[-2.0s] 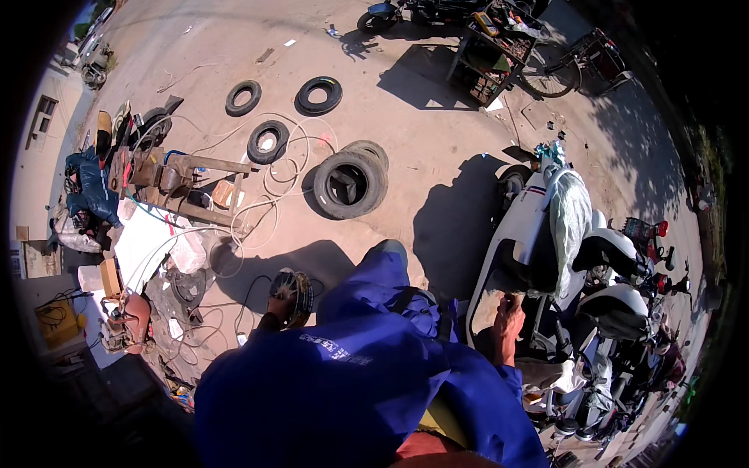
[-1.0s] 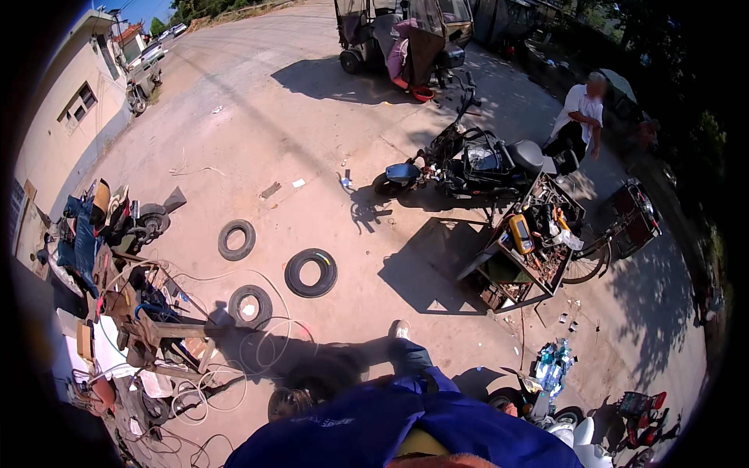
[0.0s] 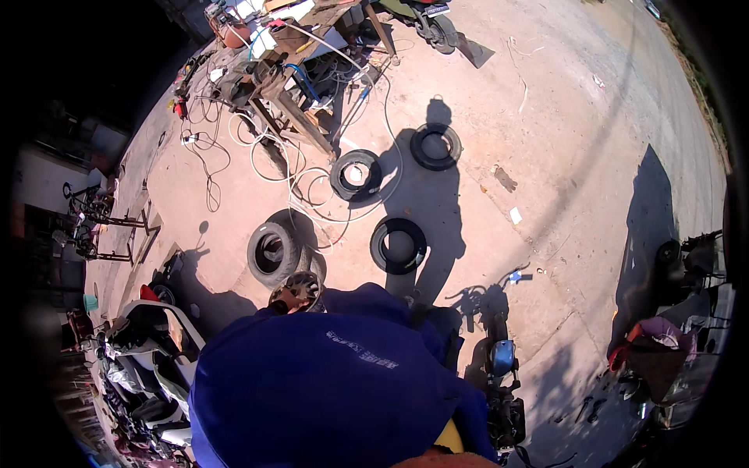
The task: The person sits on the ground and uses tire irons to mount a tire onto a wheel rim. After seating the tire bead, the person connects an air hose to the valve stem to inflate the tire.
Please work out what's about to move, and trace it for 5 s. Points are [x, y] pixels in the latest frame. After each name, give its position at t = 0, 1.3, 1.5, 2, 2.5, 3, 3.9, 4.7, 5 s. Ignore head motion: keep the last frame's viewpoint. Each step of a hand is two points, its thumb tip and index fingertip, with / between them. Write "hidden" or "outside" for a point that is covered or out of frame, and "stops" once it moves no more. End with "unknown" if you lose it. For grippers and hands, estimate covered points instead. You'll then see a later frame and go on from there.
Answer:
spoked metal wheel rim: [300, 292] hidden hidden [516, 194] hidden hidden [561, 124] [582, 135] [583, 126]
metal tire iron: hidden hidden hidden hidden hidden [331, 12] outside [385, 94] [383, 115]
metal tire iron: hidden hidden hidden hidden hidden [333, 11] outside [381, 91] [381, 113]
left hand: [306, 303]/[282, 281] [443, 247]/[419, 272] [440, 230]/[421, 258] [473, 191]/[473, 220] [506, 136]/[513, 160] [491, 142]/[494, 160] [559, 116]/[567, 135] [573, 126]/[595, 142] [574, 117]/[596, 135]
right hand: [468, 394]/[466, 397] [499, 72]/[501, 71] [444, 42]/[445, 41] [339, 32]/[337, 30] [306, 49]/[305, 50] [348, 13]/[350, 14] [364, 1]/outside [397, 84]/[397, 81] [391, 105]/[393, 100]

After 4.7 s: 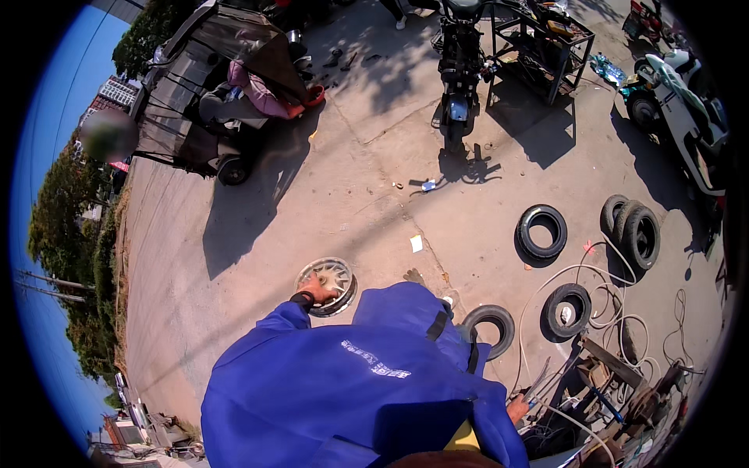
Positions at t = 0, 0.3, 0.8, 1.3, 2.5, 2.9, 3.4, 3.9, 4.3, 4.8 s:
spoked metal wheel rim: [326, 285] [316, 297] [379, 212] [485, 205] [492, 207] stops
black tire with green label: [542, 232] [542, 232] [542, 232] [542, 232] [518, 214] [498, 212] stops
metal tire iron: [536, 384] [553, 353] [489, 393] [512, 290] hidden hidden hidden hidden hidden hidden
metal tire iron: [540, 387] [555, 355] [491, 395] [517, 290] hidden hidden hidden hidden hidden hidden
left hand: [337, 296]/[311, 273] [326, 309]/[302, 282] [384, 225]/[376, 197] [483, 215]/[490, 194] [493, 202]/[487, 194] [484, 204]/[472, 196] [477, 196]/[469, 196] [482, 190]/[472, 191] [483, 189]/[471, 189] [488, 187]/[476, 184]
right hand: [520, 394]/[516, 399] [543, 364]/[536, 371] [479, 401]/[472, 410] [513, 301]/[516, 306] [503, 244]/[509, 226] [504, 221]/[510, 206] [511, 204]/[526, 201] [516, 211]/[529, 210] stops

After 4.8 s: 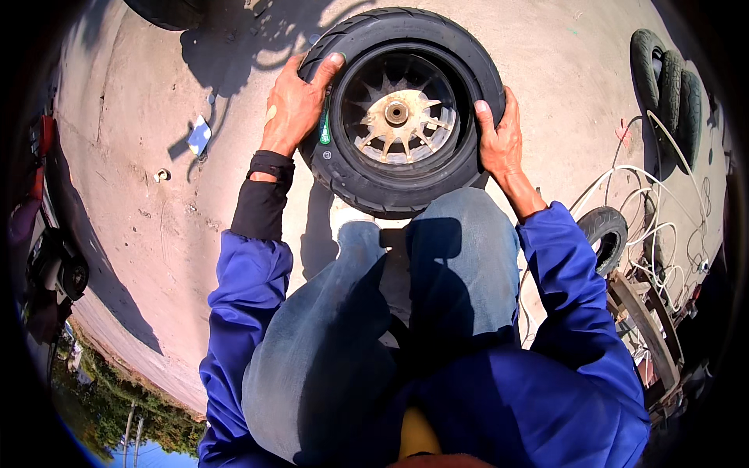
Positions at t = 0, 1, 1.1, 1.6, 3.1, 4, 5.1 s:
black tire with green label: [400, 112] [391, 109] [394, 108] [380, 104] [398, 109] [399, 85] [381, 84]
metal tire iron: hidden hidden hidden [535, 204] [385, 117] [373, 145] [332, 187]
left hand: [340, 59]/[300, 59] [330, 65]/[292, 67] [328, 63]/[291, 66] [322, 52]/[276, 54] [344, 61]/[330, 67] [340, 54]/[331, 34] [327, 72]/[323, 55]
right hand: [478, 101]/[504, 84] [454, 87]/[472, 72] [454, 86]/[472, 71] [522, 211]/[532, 203] [400, 115]/[405, 107] [391, 161]/[377, 161] [320, 225]/[332, 209]

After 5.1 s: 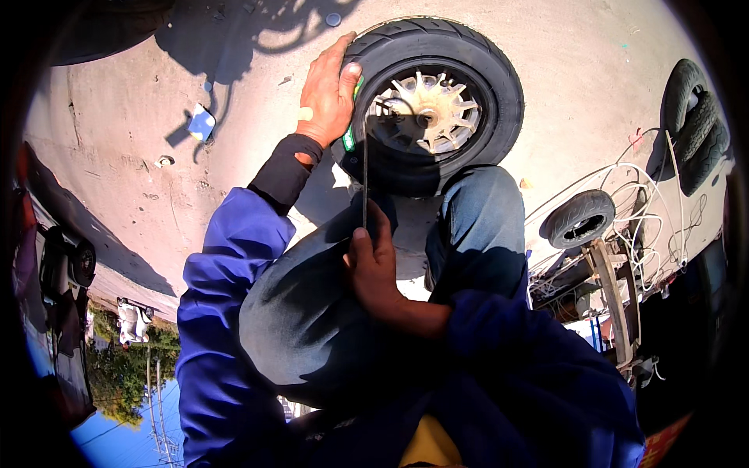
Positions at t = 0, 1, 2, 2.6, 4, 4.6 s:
metal tire iron: [365, 187] [438, 114] [426, 114] [418, 114] [426, 184] [461, 64]
left hand: [358, 65]/[349, 37] [354, 71]/[331, 46] [342, 110]/[346, 101] [343, 109]/[349, 102] [370, 91]/[339, 54] [358, 76]/[335, 48]
right hand: [359, 230]/[364, 204] [499, 169]/[498, 172] [466, 104]/[480, 85] [453, 100]/[471, 78] [437, 223]/[437, 225] [526, 131]/[529, 120]

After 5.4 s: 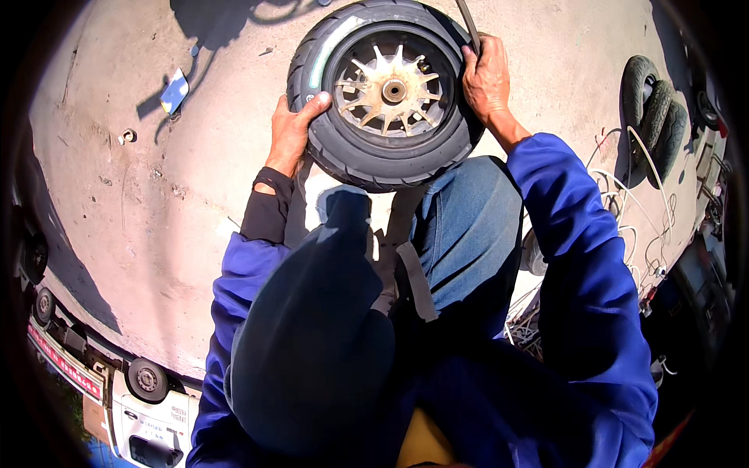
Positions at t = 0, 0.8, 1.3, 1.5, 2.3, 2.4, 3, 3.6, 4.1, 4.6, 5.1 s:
metal tire iron: [468, 23] [416, 108] [396, 102] [395, 102] [368, 165] [364, 160] [345, 207] [371, 185] [365, 163] [402, 93] [473, 84]
left hand: [329, 93]/[316, 87] [309, 100]/[320, 97] [313, 102]/[324, 98] [312, 103]/[321, 99] [360, 43]/[332, 14] [361, 49]/[332, 19] [355, 66]/[335, 27] [351, 55]/[333, 25] [335, 39]/[319, 27] [322, 50]/[300, 40] [321, 128]/[321, 107]
right hand: [468, 50]/[478, 43] [472, 116]/[484, 119] [436, 89]/[455, 80] [437, 94]/[453, 82] [369, 174]/[360, 168] [365, 181]/[357, 172] [323, 255]/[338, 236] [388, 239]/[388, 224] [379, 213]/[382, 208] [479, 131]/[468, 116] [476, 102]/[471, 81]

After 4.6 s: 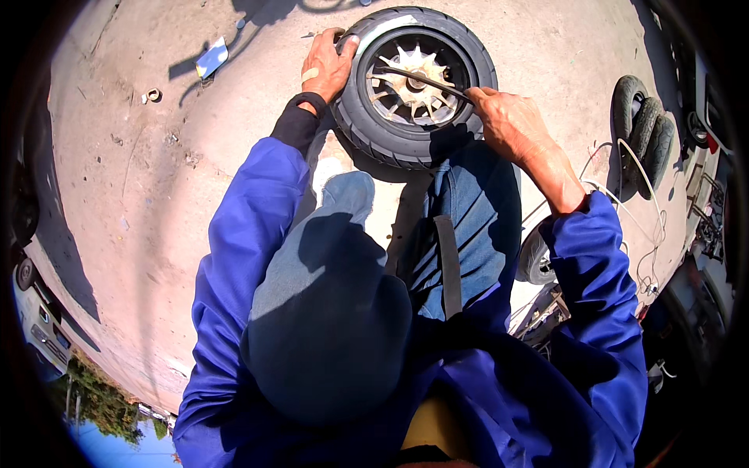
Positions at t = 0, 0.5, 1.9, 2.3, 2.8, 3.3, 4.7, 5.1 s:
spoked metal wheel rim: [415, 82] [406, 75] [390, 71] [390, 75] [390, 73] [386, 74] [390, 79] [390, 79]
black tire with green label: [414, 88] [402, 81] [385, 76] [385, 79] [383, 79] [384, 81] [383, 67] [381, 69]
metal tire iron: [426, 81] [485, 76] [509, 118] stops
metal tire iron: hidden hidden [517, 117] [414, 75] [434, 58] [410, 64] [409, 88] [406, 103]
left hand: [356, 43]/[335, 34] [348, 109]/[346, 95] [335, 117]/[338, 110] [339, 118]/[349, 109] [334, 112]/[346, 105] [333, 112]/[343, 105] [350, 17]/[332, 6] [347, 22]/[328, 6]
right hand: [490, 115]/[481, 104] [488, 91]/[483, 76] [521, 145]/[513, 146] [455, 78]/[458, 75] [440, 48]/[437, 45] [413, 56]/[410, 55] [447, 60]/[445, 68] [442, 94]/[427, 97]

